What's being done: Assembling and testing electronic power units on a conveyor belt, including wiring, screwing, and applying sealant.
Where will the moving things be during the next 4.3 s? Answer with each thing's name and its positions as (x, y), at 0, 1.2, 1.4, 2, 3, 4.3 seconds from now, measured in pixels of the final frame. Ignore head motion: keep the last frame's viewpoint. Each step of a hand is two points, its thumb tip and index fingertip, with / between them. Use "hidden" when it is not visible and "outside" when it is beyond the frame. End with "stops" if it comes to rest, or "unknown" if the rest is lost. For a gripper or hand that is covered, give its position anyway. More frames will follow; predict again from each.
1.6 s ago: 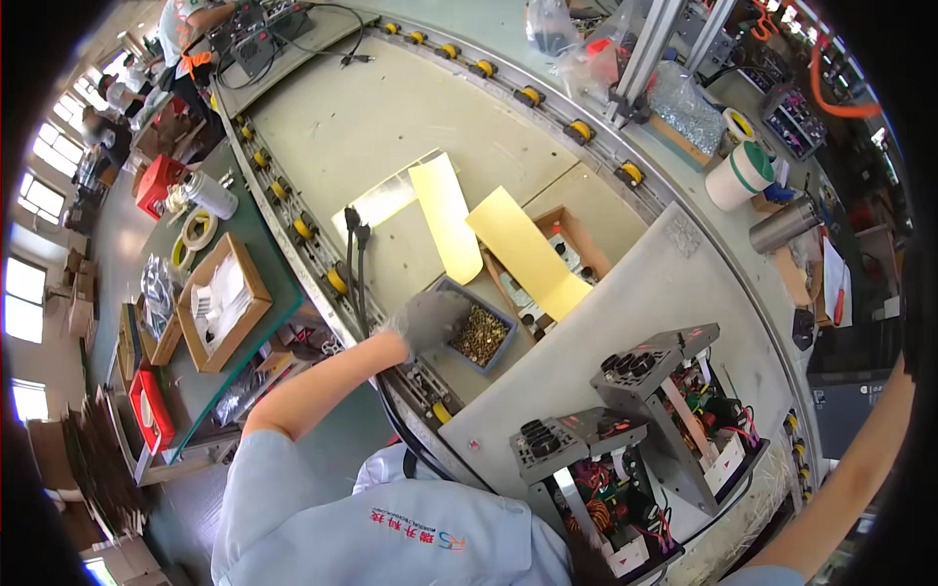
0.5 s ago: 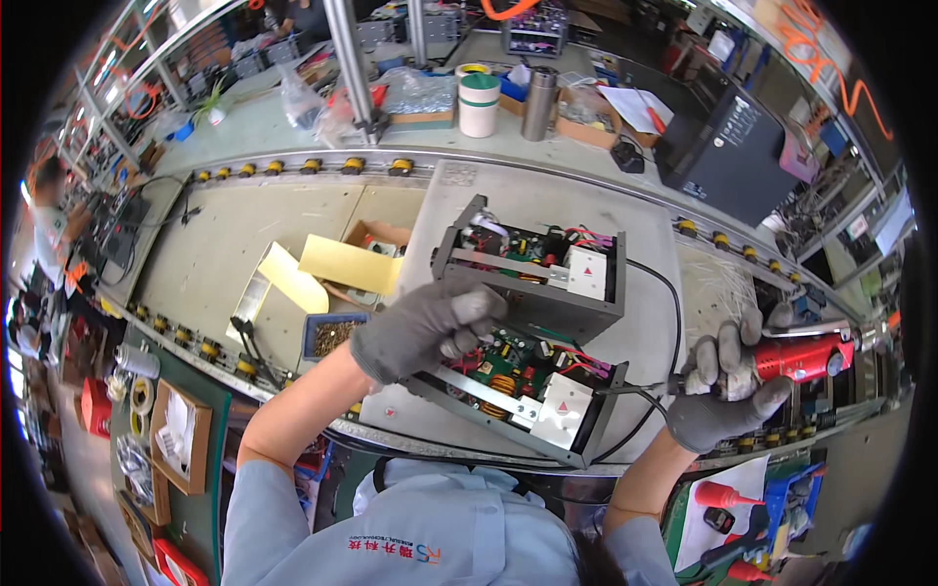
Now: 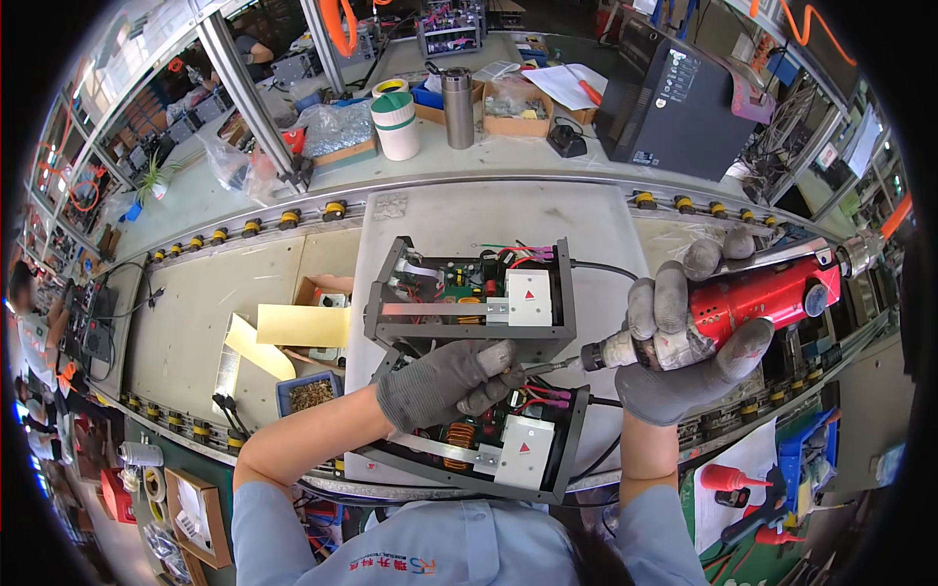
red pneumatic screwdriver: (733, 305) (739, 367) (741, 363) (701, 322) (665, 328) (621, 300)
left hand: (511, 342)/(515, 380) (446, 429)/(437, 424) (469, 375)/(467, 374) (492, 390)/(486, 386) (530, 391)/(508, 396) (508, 393)/(511, 389)
right hand: (765, 348)/(738, 230) (762, 392)/(756, 310) (767, 383)/(759, 309) (722, 346)/(711, 279) (680, 343)/(662, 279) (555, 336)/(566, 278)

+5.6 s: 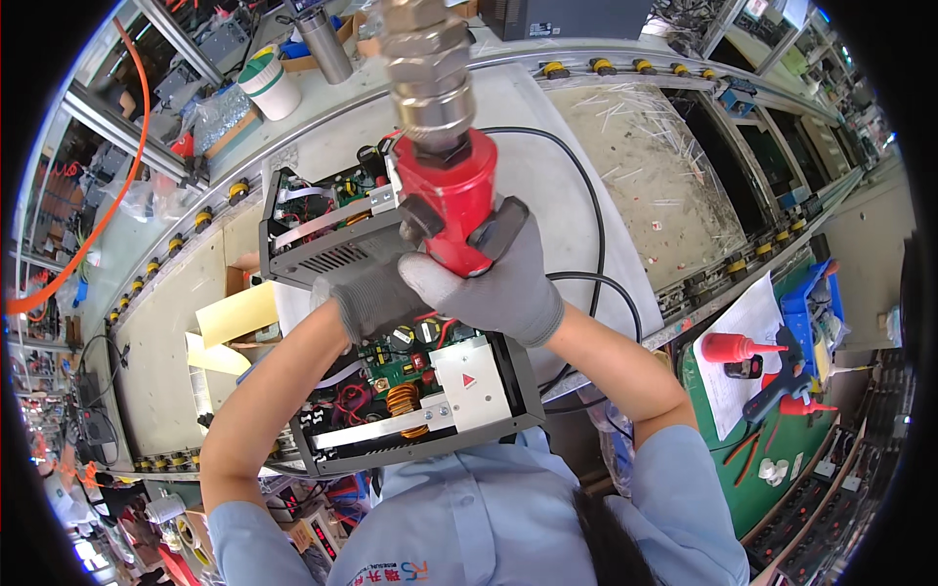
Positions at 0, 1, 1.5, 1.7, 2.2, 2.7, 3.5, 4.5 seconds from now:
red pneumatic screwdriver: (451, 198) (606, 48) (554, 45) (563, 61) (567, 74) (547, 77) (627, 72) (529, 6)
left hand: (459, 278)/(478, 246) (374, 263)/(394, 233) (367, 203)/(398, 219) (368, 209)/(394, 195) (334, 201)/(369, 228) (343, 200)/(374, 225) (350, 212)/(359, 198) (422, 156)/(420, 163)
right hand: (406, 273)/(416, 210) (577, 56)/outside (585, 36)/outside (611, 50)/(569, 1) (611, 85)/(566, 13) (582, 101)/(535, 27) (656, 65)/(636, 13) (501, 3)/outside

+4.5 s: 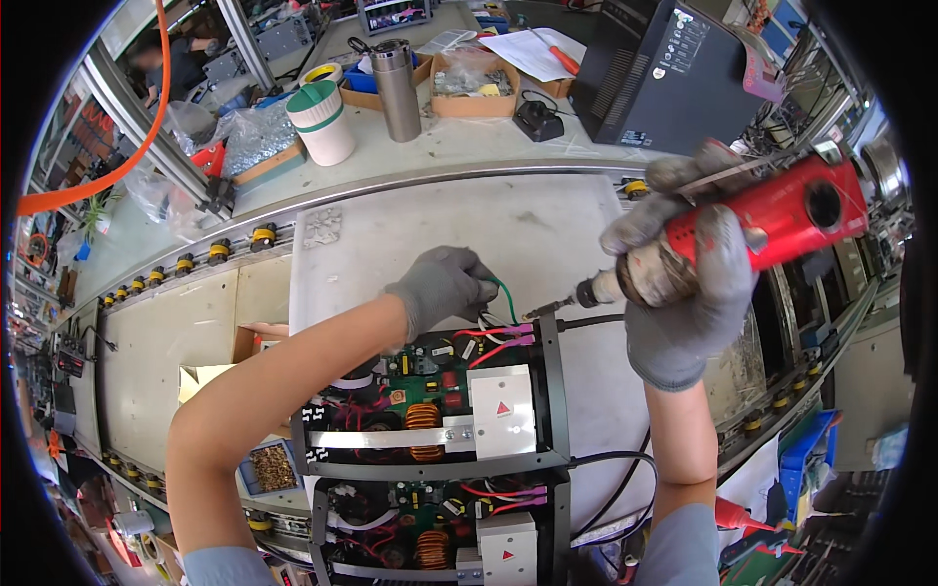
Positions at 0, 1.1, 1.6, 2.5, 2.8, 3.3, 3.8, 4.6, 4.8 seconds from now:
red pneumatic screwdriver: (733, 234) (603, 184) (592, 180) (599, 171) (607, 170) (610, 194) (595, 197) (575, 177) (655, 156)
left hand: (496, 291)/(489, 292) (490, 319)/(483, 319) (491, 322)/(488, 318) (492, 317)/(491, 316) (491, 317)/(492, 317) (494, 318)/(493, 317) (495, 320)/(493, 320) (470, 323)/(485, 314) (470, 321)/(490, 301)
right hand: (713, 225)/(684, 150) (553, 197)/(552, 164) (538, 204)/(540, 167) (550, 182)/(547, 152) (551, 184)/(548, 155) (541, 219)/(548, 173) (529, 236)/(541, 182) (506, 245)/(530, 160) (553, 194)/(568, 129)

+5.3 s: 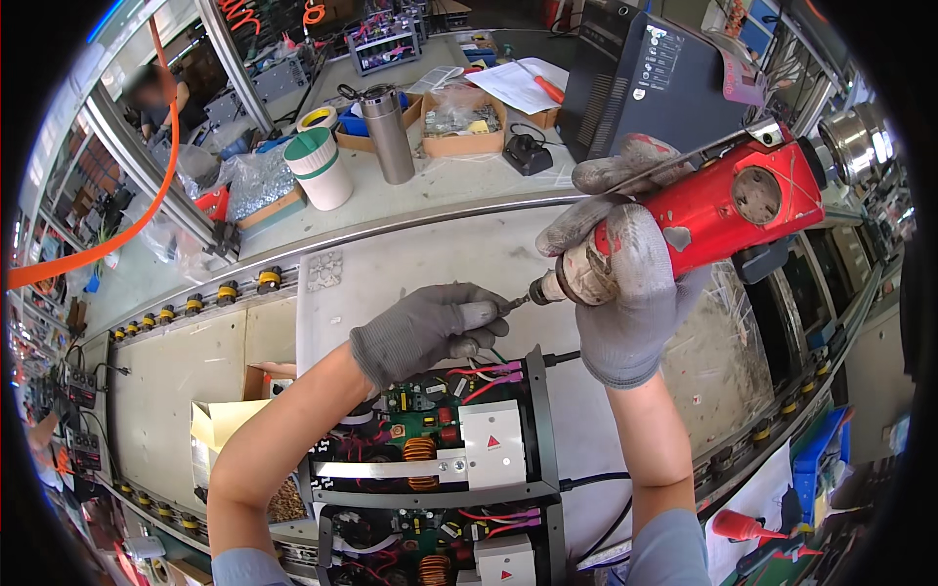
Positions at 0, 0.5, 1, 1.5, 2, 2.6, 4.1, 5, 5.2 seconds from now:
red pneumatic screwdriver: (703, 217) (748, 252) (737, 253) (734, 259) (646, 214) (597, 221) (509, 254) outside hidden
left hand: (490, 304)/(500, 311) (485, 291)/(496, 319) (490, 293)/(495, 323) (492, 296)/(497, 319) (462, 360)/(469, 345) (459, 356)/(463, 349) (474, 361)/(483, 338) (468, 337)/(480, 328) (458, 338)/(480, 332)
right hand: (621, 211)/(639, 148) (735, 234)/(707, 166) (724, 246)/(694, 167) (701, 248)/(680, 165) (610, 222)/(601, 177) (537, 248)/(541, 207) (451, 320)/(476, 268) outside unknown

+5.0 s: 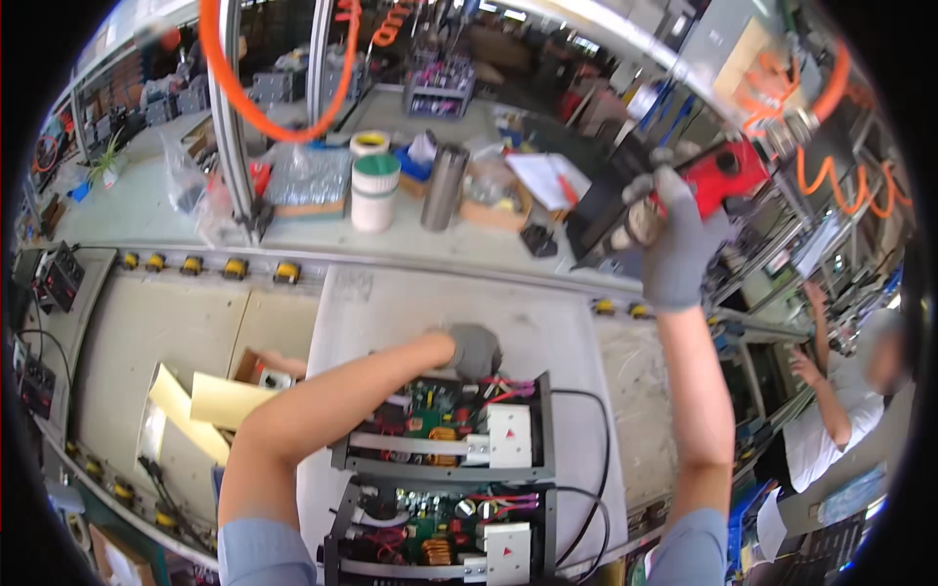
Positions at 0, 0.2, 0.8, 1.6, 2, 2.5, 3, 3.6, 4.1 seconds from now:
red pneumatic screwdriver: (703, 183) (727, 52) (674, 42) (622, 39) (622, 39) (622, 39) hidden hidden hidden
open black power unit with cord: (443, 533) (443, 533) (443, 533) (443, 533) (430, 518) (465, 529) (454, 482) (458, 529) (463, 491)
open black power unit with cord: (447, 428) (447, 428) (447, 428) (450, 393) stops
left hand: (480, 376)/(486, 372) (472, 375)/(487, 374) (458, 328)/(477, 331) (346, 338)/(376, 350) (313, 507)/(334, 475) (329, 499)/(339, 475) (338, 505)/(333, 486) (326, 529)/(316, 499) (307, 537)/(311, 521)
right hand: (661, 182)/(659, 164) (683, 38)/(691, 45) (604, 33)/(639, 28) (577, 364)/(545, 339) (545, 453)/(527, 467) (577, 451)/(576, 467) outside (489, 581)/outside outside

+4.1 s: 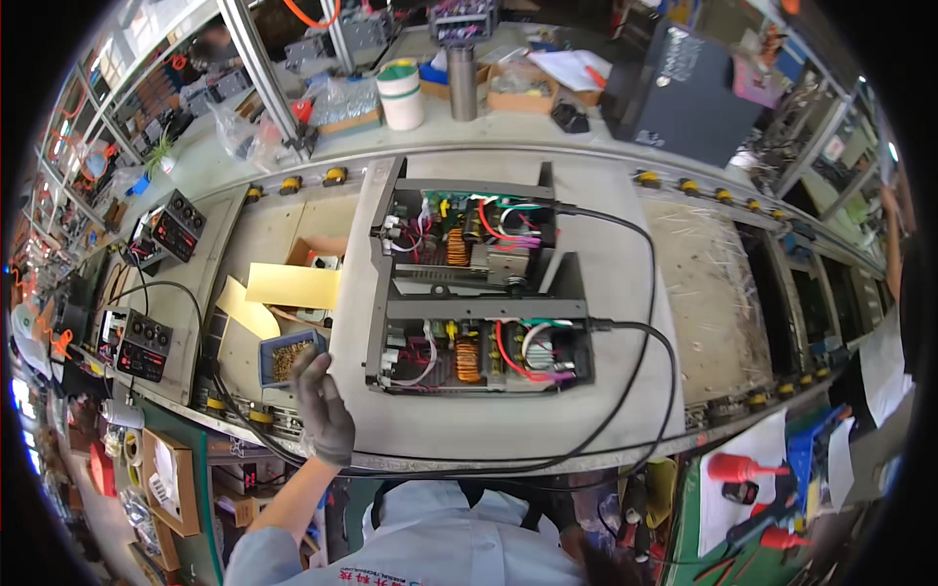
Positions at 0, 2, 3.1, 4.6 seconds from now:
open black power unit with cord: (466, 231) (466, 231) (460, 243) (460, 210)
left hand: (322, 383)/(324, 361) (121, 427)/(109, 413) (387, 254)/(382, 246) (415, 196)/(365, 190)
right hand: (553, 513)/(550, 516) (518, 327)/(528, 291) (528, 333)/(543, 300) (512, 347)/(535, 310)

